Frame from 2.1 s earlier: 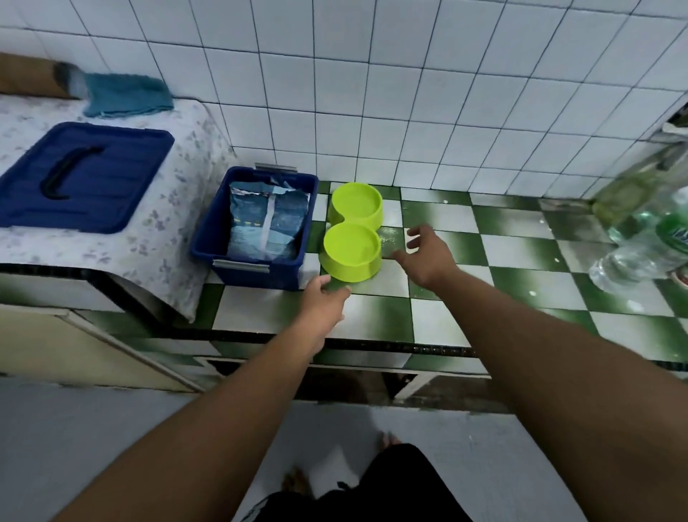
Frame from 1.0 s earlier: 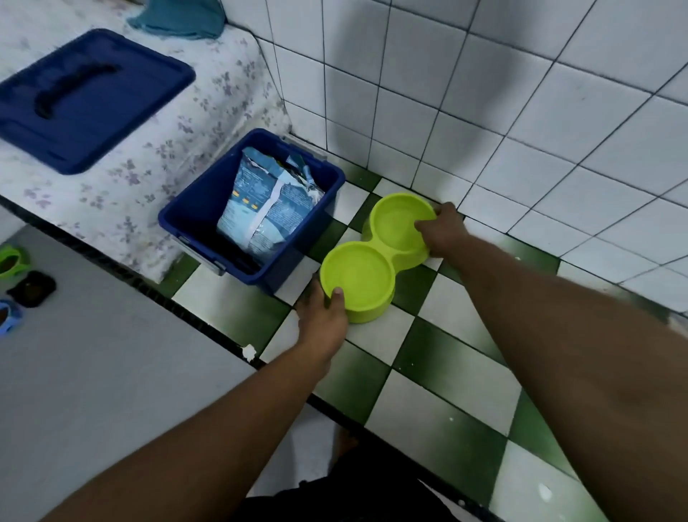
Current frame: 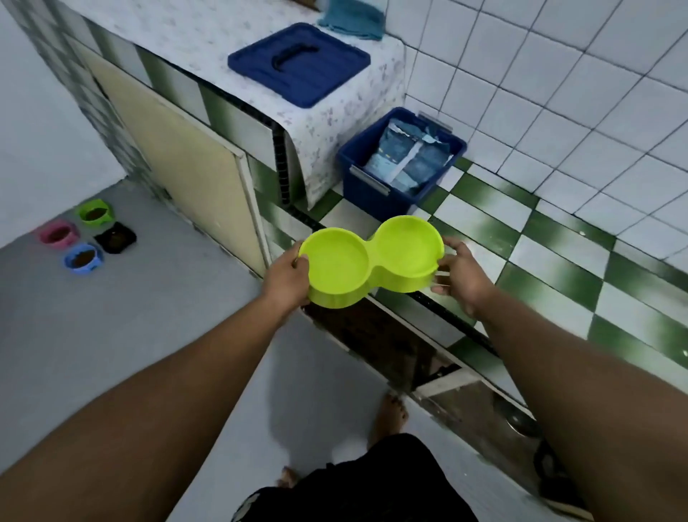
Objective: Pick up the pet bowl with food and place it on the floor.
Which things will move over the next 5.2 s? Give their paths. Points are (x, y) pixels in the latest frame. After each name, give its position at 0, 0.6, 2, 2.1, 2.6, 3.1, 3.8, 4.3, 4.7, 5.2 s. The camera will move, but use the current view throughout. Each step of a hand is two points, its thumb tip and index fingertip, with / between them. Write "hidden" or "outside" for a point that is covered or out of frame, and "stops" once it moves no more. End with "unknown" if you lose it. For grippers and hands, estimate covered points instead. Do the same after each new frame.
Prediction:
lime green double pet bowl: (372, 258) (170, 271) outside outside (13, 265) (25, 273) (13, 266) stops
left hand: (303, 251)/(306, 238) (80, 293)/(91, 283) outside outside (18, 278)/(12, 289) (29, 279)/(34, 292) outside outside outside outside
right hand: (441, 262)/(437, 241) (236, 252)/(231, 230) outside outside (18, 240)/(7, 245) (28, 250)/(15, 253) (3, 237)/outside outside outside outside

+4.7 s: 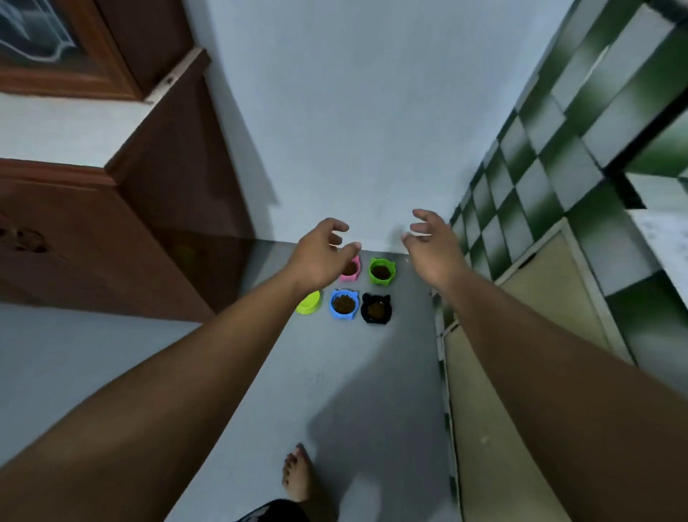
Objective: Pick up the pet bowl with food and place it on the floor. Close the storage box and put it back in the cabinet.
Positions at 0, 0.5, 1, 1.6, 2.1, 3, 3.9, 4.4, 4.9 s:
left hand: (359, 243)/(349, 231) (666, 475)/(635, 429) outside outside unknown
right hand: (406, 231)/(413, 210) outside outside outside unknown

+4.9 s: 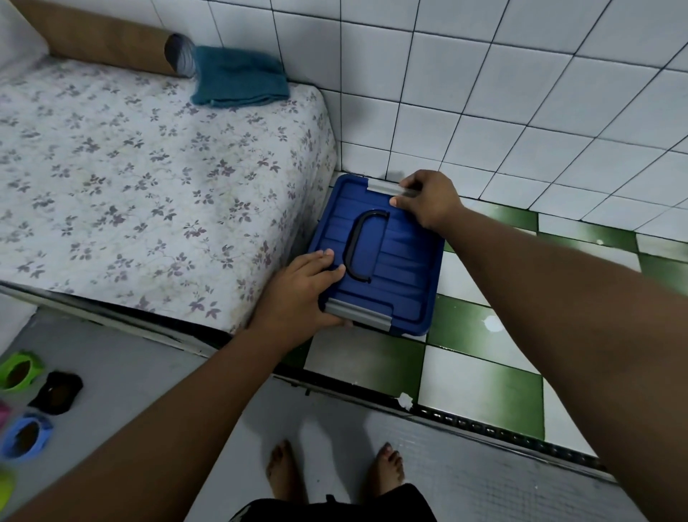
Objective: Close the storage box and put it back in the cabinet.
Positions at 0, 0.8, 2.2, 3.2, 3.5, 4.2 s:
blue box lid with handle: (376, 253) (376, 251) (403, 309) outside outside (379, 385)
blue storage box: (376, 262) (376, 256) (399, 312) outside (345, 512) (381, 383)
left hand: (346, 328)/(337, 269) (349, 321)/(346, 271) (366, 327)/(333, 270) outside/(273, 492) outside/(297, 483) (370, 410)/(356, 367)
right hand: (389, 201)/(402, 189) (389, 200)/(400, 190) (436, 332)/(489, 292) outside outside/(422, 516) (382, 406)/(412, 375)

